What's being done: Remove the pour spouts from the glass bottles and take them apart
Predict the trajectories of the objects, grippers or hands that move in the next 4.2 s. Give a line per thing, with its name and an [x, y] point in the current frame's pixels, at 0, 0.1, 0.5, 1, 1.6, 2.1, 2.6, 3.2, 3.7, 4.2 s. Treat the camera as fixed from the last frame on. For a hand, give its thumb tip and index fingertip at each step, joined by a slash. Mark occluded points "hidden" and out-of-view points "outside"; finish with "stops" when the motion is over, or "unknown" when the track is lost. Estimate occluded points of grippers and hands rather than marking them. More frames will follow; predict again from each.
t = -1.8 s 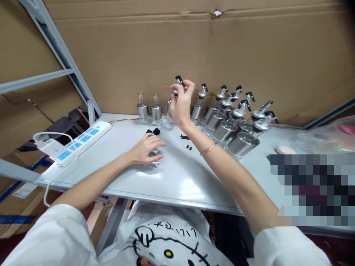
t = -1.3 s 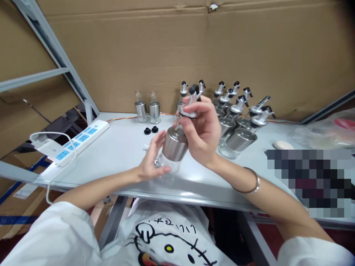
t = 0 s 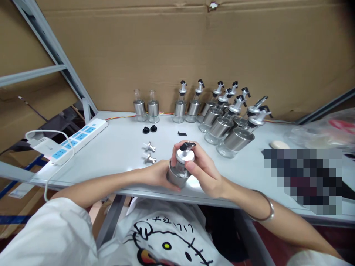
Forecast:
glass bottle with steel sleeve: [178, 174] [178, 176] [180, 176] [179, 178] [181, 175] [184, 172] [185, 173] [170, 121] [168, 114] [166, 110]
silver pour spout: [186, 153] [186, 154] [186, 154] [185, 160] [184, 147] [187, 132] [196, 129] [202, 125] [199, 128] [196, 129]
black spout lever: [189, 145] [189, 145] [188, 144] [186, 152] [181, 135] [187, 121] [195, 121] [202, 117] [198, 120] [196, 121]
black rubber stopper: hidden hidden hidden hidden [189, 155] [188, 140] [197, 136] [202, 131] [199, 134] [197, 135]
left hand: [180, 192]/[186, 172] [181, 195]/[186, 174] [182, 195]/[187, 174] [181, 195]/[189, 173] [182, 197]/[187, 172] [180, 200]/[182, 152] [195, 174]/[191, 162] [181, 102]/[176, 103] [174, 96]/[175, 95] [165, 99]/[169, 93]
right hand: [186, 162]/[176, 152] [187, 164]/[177, 153] [190, 157]/[182, 157] [187, 170]/[174, 158] [198, 137]/[174, 151] [194, 126]/[182, 133] [201, 123]/[192, 130] [206, 120]/[198, 126] [201, 123]/[196, 128] [198, 125]/[193, 130]

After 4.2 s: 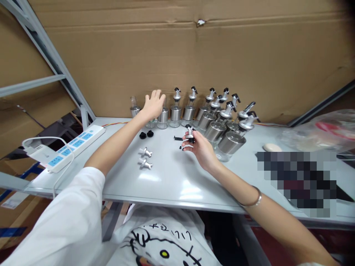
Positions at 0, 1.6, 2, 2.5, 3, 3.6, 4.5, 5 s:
silver pour spout: [190, 134] [172, 160] [172, 167] [172, 170] [172, 181] [175, 179] stops
black spout lever: [190, 126] [171, 151] [171, 157] [171, 161] [170, 170] [179, 142] stops
black rubber stopper: [191, 140] [174, 168] hidden hidden hidden hidden hidden hidden
left hand: [161, 105]/[165, 99] [181, 174]/[180, 180] [182, 179]/[170, 190] [183, 183]/[173, 188] [179, 195]/[167, 190] [184, 194]/[173, 196] [186, 192]/[176, 192] [185, 194]/[175, 192]
right hand: [191, 130]/[188, 135] [172, 155]/[181, 163] [174, 164]/[181, 167] [173, 169]/[174, 161] [173, 183]/[169, 169] [184, 141]/[184, 144] [185, 142]/[182, 142] [183, 144]/[182, 146]

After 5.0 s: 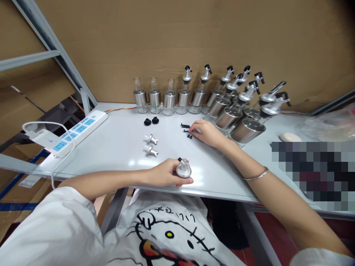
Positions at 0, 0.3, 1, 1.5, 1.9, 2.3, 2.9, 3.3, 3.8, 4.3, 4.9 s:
small black spout cap: [188, 136] [188, 136] [188, 136] [189, 140] [190, 146] [189, 145] [191, 146] hidden hidden hidden hidden
small black spout cap: [191, 137] [191, 137] [191, 137] [191, 137] [191, 137] [191, 137] [194, 146] hidden hidden hidden hidden
left hand: [194, 183]/[183, 180] [194, 183]/[184, 181] [194, 183]/[184, 180] [194, 183]/[184, 180] [194, 182]/[183, 180] [195, 182]/[183, 182] [195, 182]/[182, 182] [194, 182]/[182, 180] [194, 179]/[179, 186] [186, 174]/[172, 185] [188, 176]/[174, 186]
right hand: [191, 132]/[189, 133] [191, 129]/[187, 131] [194, 131]/[187, 134] [192, 140]/[189, 142] [192, 147]/[189, 147] [193, 140]/[190, 144] [198, 141]/[188, 148] [184, 154]/[180, 158] [186, 157]/[183, 161] [180, 158]/[180, 163] [178, 159]/[192, 167]

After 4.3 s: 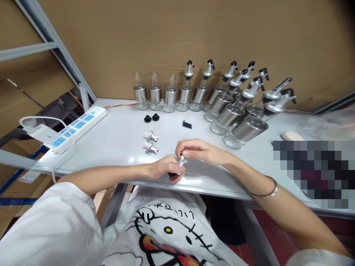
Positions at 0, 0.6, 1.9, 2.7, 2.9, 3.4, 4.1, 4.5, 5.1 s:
silver pour spout: [181, 163] [183, 165] [184, 166] [186, 166] [186, 163] [184, 150] [184, 144] [194, 150] [209, 123]
black rubber stopper: [172, 175] [173, 177] hidden [176, 169] [176, 164] [177, 149] [177, 143] [176, 148] [149, 119]
small black spout cap: [181, 154] [182, 154] [198, 140] [198, 145] stops
left hand: [186, 171]/[172, 182] [188, 173]/[174, 183] [193, 178]/[181, 180] [194, 179]/[178, 182] [193, 172]/[180, 180] [179, 152]/[173, 154] [179, 144]/[167, 151] [177, 136]/[162, 154] [147, 121]/[148, 119]
right hand: [181, 155]/[180, 160] [178, 156]/[193, 164] [204, 139]/[198, 142] [186, 150]/[193, 153] [182, 161]/[196, 167] [184, 149]/[196, 160] [184, 151]/[188, 148] [203, 149]/[202, 147] [213, 127]/[206, 120]

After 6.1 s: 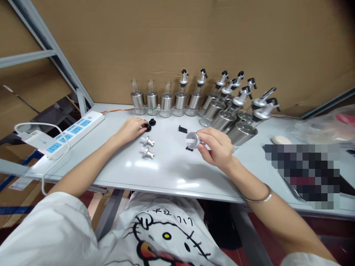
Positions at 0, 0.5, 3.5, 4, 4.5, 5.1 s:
silver pour spout: [192, 140] [173, 149] [154, 148] stops
glass bottle with steel sleeve: [180, 101] [180, 101] [180, 101] [186, 98] [176, 168] [180, 170]
silver pour spout with black lever: [184, 78] [184, 78] [184, 78] [194, 73] [184, 141] [186, 152]
left hand: [146, 128]/[148, 126] [146, 126]/[145, 123] [184, 93]/[180, 78] [194, 81]/[190, 71] [191, 158]/[178, 142] [185, 165]/[189, 158]
right hand: [197, 145]/[191, 139] [175, 149]/[182, 154] unknown

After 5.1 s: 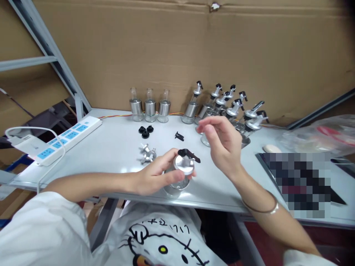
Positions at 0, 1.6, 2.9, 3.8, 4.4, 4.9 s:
glass bottle with steel sleeve: [179, 178] [176, 178] [182, 112] [176, 113] [179, 112] [179, 112]
silver pour spout with black lever: [185, 160] [204, 165] [198, 89] [186, 93] [176, 155] [172, 166]
left hand: [184, 173]/[188, 166] [184, 187]/[191, 168] [177, 188]/[184, 173] [179, 183]/[182, 170] [175, 171]/[179, 159] [182, 188]/[174, 176]
right hand: [205, 130]/[198, 129] [194, 176]/[201, 163] [188, 96]/[192, 84] [178, 97]/[181, 91] [166, 161]/[169, 146] [163, 179]/[166, 161]

